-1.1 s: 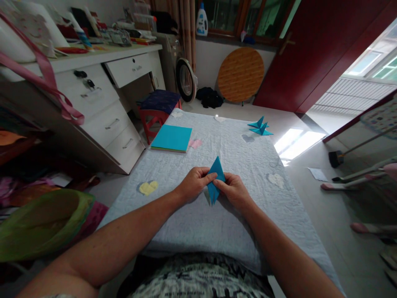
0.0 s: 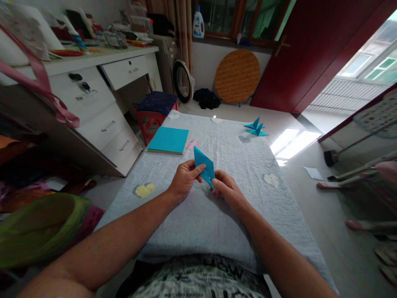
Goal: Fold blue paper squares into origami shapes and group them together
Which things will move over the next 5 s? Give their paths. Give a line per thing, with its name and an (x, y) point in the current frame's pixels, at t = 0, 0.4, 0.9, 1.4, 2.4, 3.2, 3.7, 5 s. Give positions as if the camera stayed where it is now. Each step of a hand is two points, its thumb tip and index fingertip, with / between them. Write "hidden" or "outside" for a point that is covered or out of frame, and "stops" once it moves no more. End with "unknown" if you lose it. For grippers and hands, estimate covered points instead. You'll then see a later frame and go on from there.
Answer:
blue folded origami paper: (204, 166) (208, 169) (202, 167) (210, 184) (218, 171) (213, 171) (213, 173) (209, 186)
left hand: (207, 165)/(205, 168) (214, 173)/(209, 179) (205, 164)/(200, 168) (212, 173)/(209, 178) (212, 175)/(214, 176) (212, 175)/(212, 179) (207, 177)/(207, 159) (204, 184)/(204, 186)
right hand: (211, 180)/(209, 181) (209, 181)/(211, 189) (216, 182)/(216, 180) (219, 180)/(211, 177) (221, 175)/(226, 170) (218, 177)/(221, 174) (218, 175)/(221, 173) (214, 182)/(211, 184)

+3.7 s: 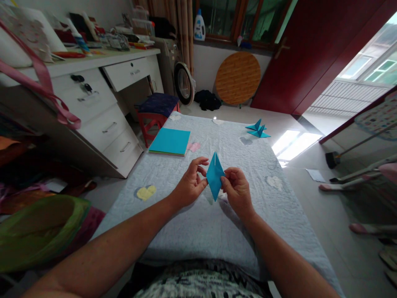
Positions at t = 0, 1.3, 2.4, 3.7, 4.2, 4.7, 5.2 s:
blue folded origami paper: (215, 175) (211, 188) (209, 188) (207, 187) (207, 186) (208, 186) (208, 189)
left hand: (210, 179)/(209, 161) (206, 186)/(206, 189) (204, 184)/(202, 187) (204, 179)/(199, 175) (202, 182)/(199, 175) (201, 182)/(204, 172) (208, 189)/(214, 187)
right hand: (221, 178)/(224, 175) (216, 184)/(213, 186) (216, 185)/(214, 186) (212, 189)/(206, 189) (208, 193)/(204, 189) (217, 191)/(213, 188) (214, 191)/(209, 177)

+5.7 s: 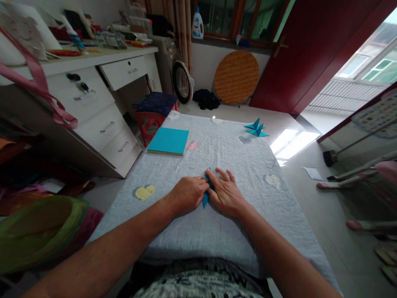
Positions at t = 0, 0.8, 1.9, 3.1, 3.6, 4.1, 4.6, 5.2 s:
blue folded origami paper: (206, 191) (206, 184) (205, 175) (206, 183) (207, 176) stops
left hand: (205, 193)/(209, 192) (207, 184)/(203, 175) (199, 166)/(193, 159) (200, 184)/(207, 181) (201, 183)/(202, 186) (202, 181)/(200, 184) (204, 181)/(200, 184) (202, 179)/(199, 182)
right hand: (209, 189)/(206, 172) (211, 187)/(212, 181) (209, 190)/(210, 183) (213, 187)/(206, 189) (213, 184)/(208, 182) (213, 181)/(211, 183) stops

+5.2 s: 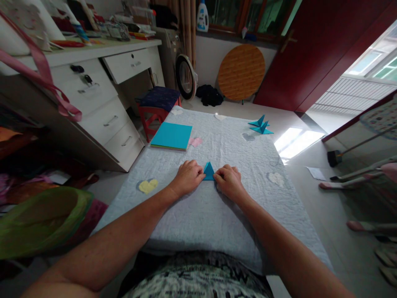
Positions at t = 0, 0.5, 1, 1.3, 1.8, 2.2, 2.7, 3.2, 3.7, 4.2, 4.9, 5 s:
left hand: (204, 175)/(201, 178) (204, 174)/(200, 176) (206, 175)/(213, 170) (206, 174)/(212, 170) (206, 175)/(211, 170) (204, 175)/(206, 173) (207, 184)/(208, 185) (202, 188)/(202, 189) (202, 189)/(201, 191) (196, 167)/(196, 169) (209, 179)/(207, 182) (211, 178)/(209, 181)
right hand: (216, 174)/(214, 179) (215, 173)/(216, 180) (212, 172)/(216, 180) (216, 174)/(215, 180) (212, 176)/(209, 177) (212, 183)/(202, 179) (216, 183)/(204, 178) (214, 191)/(205, 182) (220, 190)/(214, 183) (221, 177)/(213, 172) (214, 184)/(213, 189) (217, 180)/(216, 182)

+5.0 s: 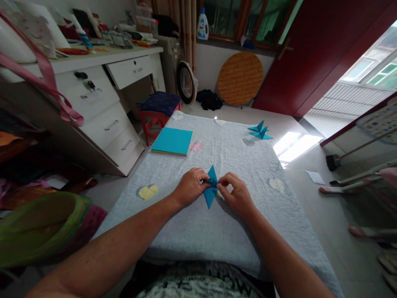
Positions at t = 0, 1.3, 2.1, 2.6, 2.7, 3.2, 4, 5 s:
left hand: (212, 183)/(210, 187) (214, 185)/(216, 188) (214, 184)/(215, 184) (216, 184)/(216, 183) (216, 183)/(217, 183) (215, 183)/(214, 183) (216, 187)/(215, 187) (216, 184)/(217, 187)

